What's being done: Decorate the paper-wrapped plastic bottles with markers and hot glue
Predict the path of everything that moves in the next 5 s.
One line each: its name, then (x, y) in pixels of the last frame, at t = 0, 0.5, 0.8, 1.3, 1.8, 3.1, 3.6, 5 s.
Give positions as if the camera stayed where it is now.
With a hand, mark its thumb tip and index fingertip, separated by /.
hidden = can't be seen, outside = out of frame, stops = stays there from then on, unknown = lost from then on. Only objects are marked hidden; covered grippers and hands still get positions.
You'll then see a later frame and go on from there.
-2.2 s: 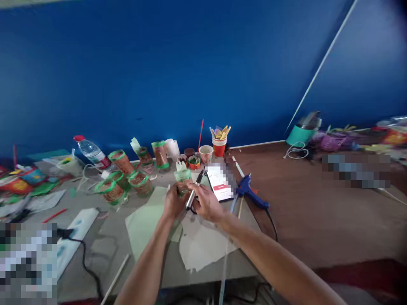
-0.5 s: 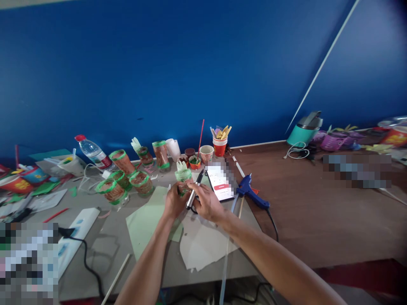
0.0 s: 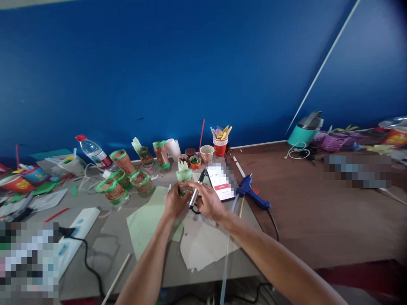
black and white marker: (197, 189) (203, 194) (203, 196) (206, 184) stops
left hand: (189, 191)/(187, 186) (189, 191)/(187, 186) (189, 191)/(187, 186) (190, 191)/(188, 186) (191, 191)/(187, 188) (190, 191)/(188, 185) (188, 189)/(181, 182) (186, 189)/(177, 182)
right hand: (198, 197)/(188, 185) (193, 200)/(196, 193) (199, 201)/(191, 187) (207, 179)/(200, 180) (201, 181)/(198, 180) (203, 179)/(201, 178) (204, 179)/(202, 177) (202, 182)/(199, 177)

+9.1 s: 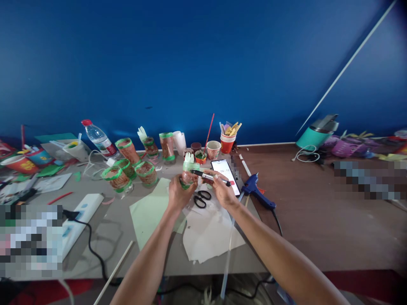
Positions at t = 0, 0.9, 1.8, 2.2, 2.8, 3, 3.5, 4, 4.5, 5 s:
bottle wrapped in brown and green paper with pale green fringe: (189, 173) (184, 172) (180, 170) (180, 169) (180, 169) (181, 169) (184, 171) (187, 171) stops
right hand: (214, 175)/(204, 172) (213, 174)/(209, 171) (204, 181)/(202, 176) (204, 185)/(201, 182) (210, 176)/(209, 171) (211, 175)/(210, 171) (206, 180)/(204, 176) stops

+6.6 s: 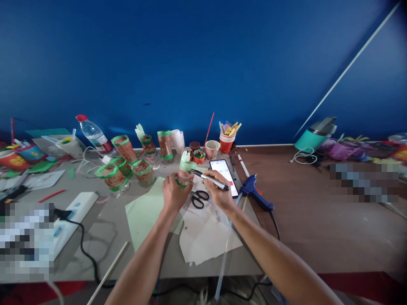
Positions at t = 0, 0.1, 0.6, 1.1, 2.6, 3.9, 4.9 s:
right hand: (205, 179)/(203, 175) (205, 179)/(203, 175) (206, 178)/(204, 175) (205, 179)/(203, 175) (208, 177)/(204, 171) (204, 179)/(202, 171) (214, 171)/(206, 171)

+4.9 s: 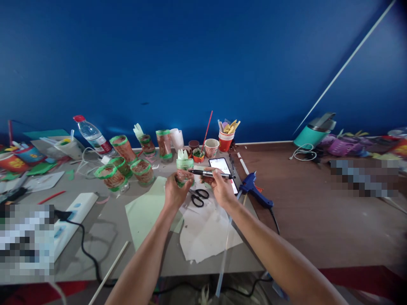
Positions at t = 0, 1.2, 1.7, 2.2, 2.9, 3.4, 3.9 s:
left hand: (189, 179)/(182, 175) (188, 180)/(178, 174) (188, 177)/(182, 174) (189, 177)/(185, 173) (192, 178)/(190, 172) stops
right hand: (213, 170)/(205, 169) (203, 178)/(200, 172) (207, 174)/(204, 169) (209, 172)/(207, 167) (210, 172)/(207, 168) stops

